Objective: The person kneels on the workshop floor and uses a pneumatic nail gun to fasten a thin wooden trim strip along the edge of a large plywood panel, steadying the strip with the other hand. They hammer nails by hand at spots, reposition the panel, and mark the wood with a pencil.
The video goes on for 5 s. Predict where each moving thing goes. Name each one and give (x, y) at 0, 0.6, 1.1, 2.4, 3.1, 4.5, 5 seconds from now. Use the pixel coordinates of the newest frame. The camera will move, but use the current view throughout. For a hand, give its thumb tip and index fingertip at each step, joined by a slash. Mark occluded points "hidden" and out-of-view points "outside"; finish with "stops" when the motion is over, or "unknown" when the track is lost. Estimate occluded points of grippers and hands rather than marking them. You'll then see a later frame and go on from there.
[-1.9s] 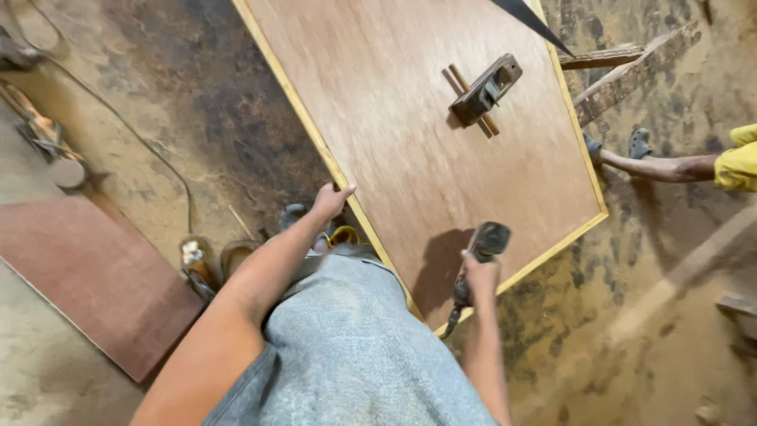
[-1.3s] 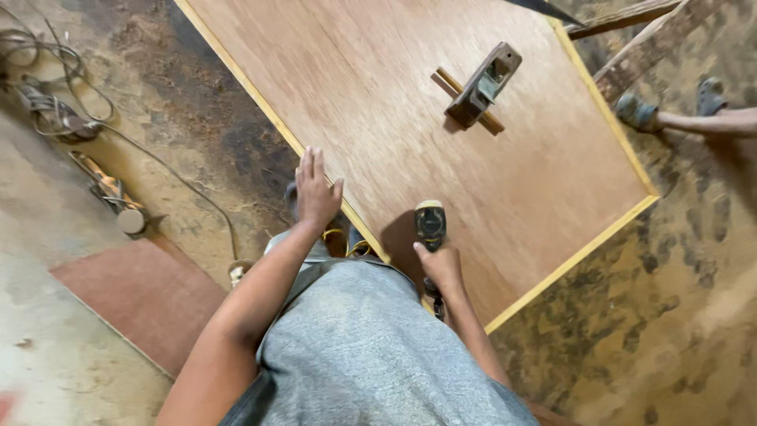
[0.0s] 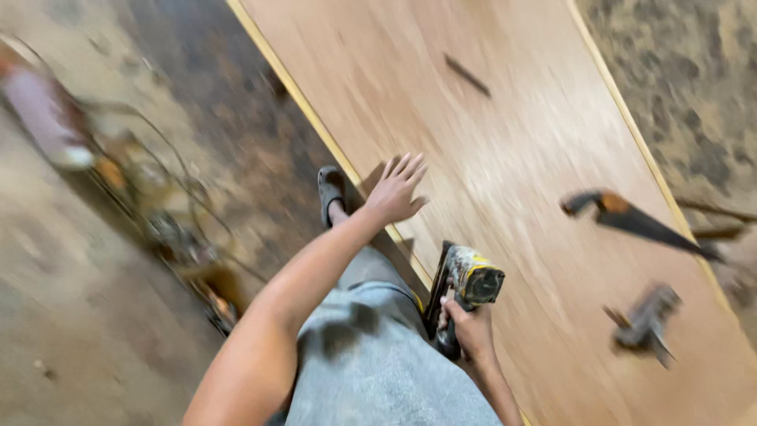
pneumatic nail gun: (462, 291) (360, 153) (326, 113) outside outside outside outside
left hand: (426, 201)/(424, 165) (319, 72)/(316, 26) (324, 59)/(331, 12) outside outside outside outside
right hand: (444, 300)/(446, 296) (343, 171)/(348, 179) (299, 122)/(301, 132) outside outside outside outside

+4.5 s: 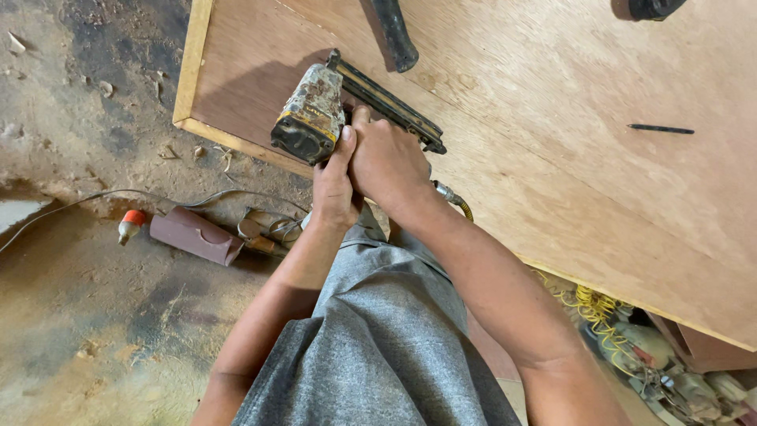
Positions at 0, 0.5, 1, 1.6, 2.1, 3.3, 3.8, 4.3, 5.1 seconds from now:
pneumatic nail gun: (341, 112) (363, 128) (383, 142) (413, 161) (441, 172) (486, 198) (498, 204) (476, 191) (484, 197)
left hand: (347, 134)/(352, 120) (370, 151)/(373, 139) (390, 166)/(389, 153) (419, 182)/(417, 170) (446, 192)/(441, 180) (488, 216)/(477, 199) (498, 223)/(487, 205) (475, 211)/(467, 195) (483, 224)/(474, 206)
right hand: (353, 138)/(365, 123) (373, 155)/(385, 149) (395, 167)/(405, 155) (425, 186)/(433, 173) (456, 198)/(462, 183) (499, 224)/(503, 206) (511, 231)/(514, 215) (487, 216)/(489, 206) (493, 228)/(500, 211)

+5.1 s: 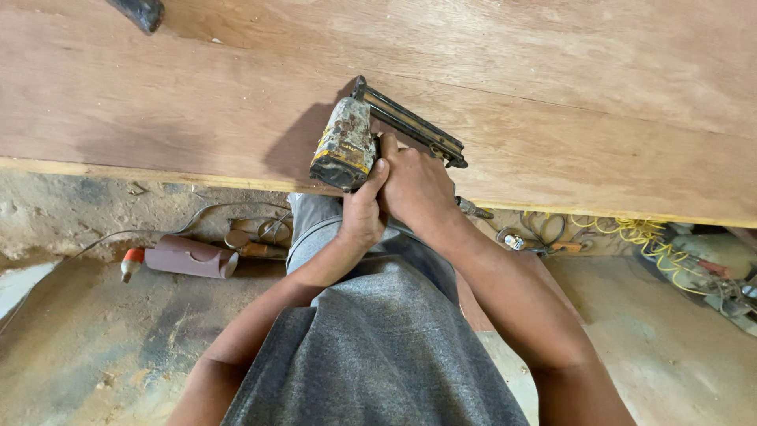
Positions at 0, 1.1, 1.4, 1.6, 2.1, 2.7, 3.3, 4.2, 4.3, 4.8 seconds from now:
pneumatic nail gun: (371, 135) (409, 141) (423, 144) (433, 145) (455, 148) (478, 152) (501, 157) (544, 166) stops
left hand: (383, 166)/(379, 149) (420, 166)/(411, 149) (433, 169)/(423, 151) (442, 169)/(431, 153) (462, 173)/(449, 153) (485, 177)/(472, 157) (506, 181)/(495, 162) (547, 193)/(533, 173) stops
right hand: (380, 166)/(391, 145) (424, 170)/(430, 148) (436, 175)/(443, 147) (448, 175)/(454, 141) (468, 174)/(475, 147) (492, 180)/(498, 147) (514, 184)/(520, 160) (551, 196)/(558, 167) (553, 197)/(562, 166) (558, 197)/(567, 168)

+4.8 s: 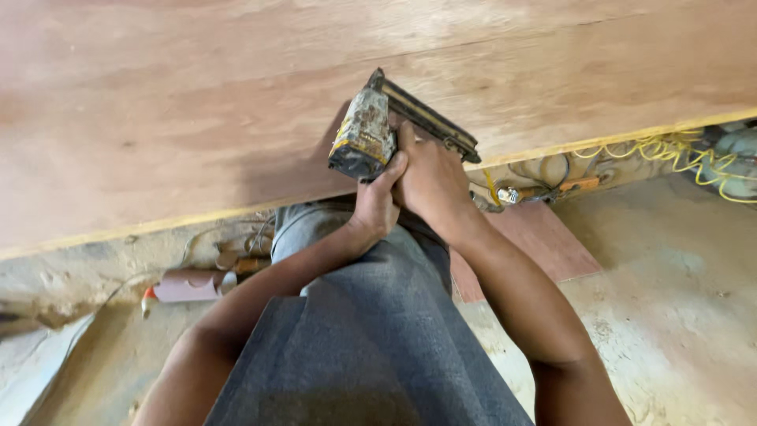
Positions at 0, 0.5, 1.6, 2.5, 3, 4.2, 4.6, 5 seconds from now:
pneumatic nail gun: (388, 127) (436, 123) (480, 109) (522, 101) (534, 98) (585, 85) (611, 79) (634, 80)
left hand: (401, 160)/(394, 134) (440, 150)/(436, 131) (484, 137)/(475, 115) (517, 132)/(508, 114) (535, 126)/(524, 107) (576, 113)/(562, 96) (588, 133)/(569, 117) (533, 99)/(528, 43)
right hand: (392, 164)/(401, 125) (448, 152)/(450, 117) (493, 132)/(490, 104) (535, 126)/(532, 103) (543, 122)/(539, 99) (593, 106)/(591, 88) (601, 117)/(605, 87) (638, 113)/(637, 85)

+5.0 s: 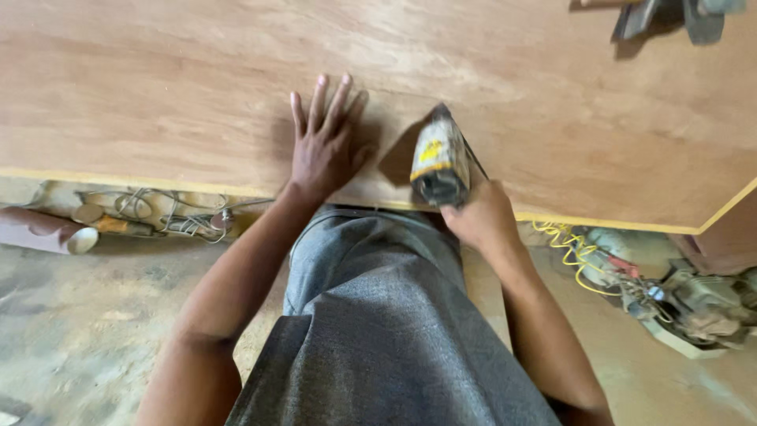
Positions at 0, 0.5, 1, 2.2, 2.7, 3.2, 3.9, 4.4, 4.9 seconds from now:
pneumatic nail gun: (442, 161) (446, 166) (498, 81) (531, 6) (540, 12) (538, 62) stops
claw hammer with black grip: hidden hidden hidden hidden hidden hidden (413, 176) (380, 171) (367, 156)
left hand: (373, 148)/(365, 93) (387, 147)/(374, 105) (379, 3)/outside outside unknown
right hand: (445, 193)/(453, 166) (446, 203)/(455, 177) (487, 125)/(514, 94) (469, 15)/outside (507, 58)/(582, 37) (215, 134)/(224, 109) (403, 198)/(401, 192) (383, 183)/(386, 179) (376, 177)/(381, 178)

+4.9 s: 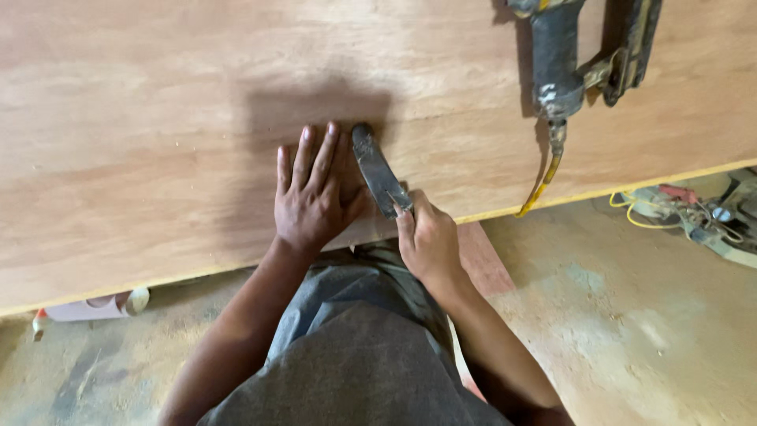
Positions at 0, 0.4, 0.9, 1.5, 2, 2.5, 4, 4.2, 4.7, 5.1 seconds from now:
pneumatic nail gun: (575, 53) (575, 53) (575, 53) (575, 53) (575, 53) (552, 94) (429, 196) (440, 193) (482, 191) (516, 185)
claw hammer with black grip: (388, 187) (443, 179) (454, 168) (399, 108) (244, 89) (58, 172) hidden hidden hidden hidden
left hand: (365, 185)/(342, 142) (372, 191)/(348, 137) (396, 180)/(378, 132) (367, 175)/(354, 136) (290, 118)/(188, 74) (201, 107)/(159, 84) (381, 179)/(425, 171) (391, 172)/(430, 169) (430, 173)/(467, 171) (458, 164)/(494, 166)
right hand: (403, 206)/(407, 203) (447, 198)/(447, 204) (456, 196)/(454, 197) (416, 138)/(424, 103) (506, 23)/outside (513, 141)/(525, 116) (454, 240)/(441, 173) (461, 240)/(452, 179) (491, 234)/(485, 178) (519, 227)/(521, 177)

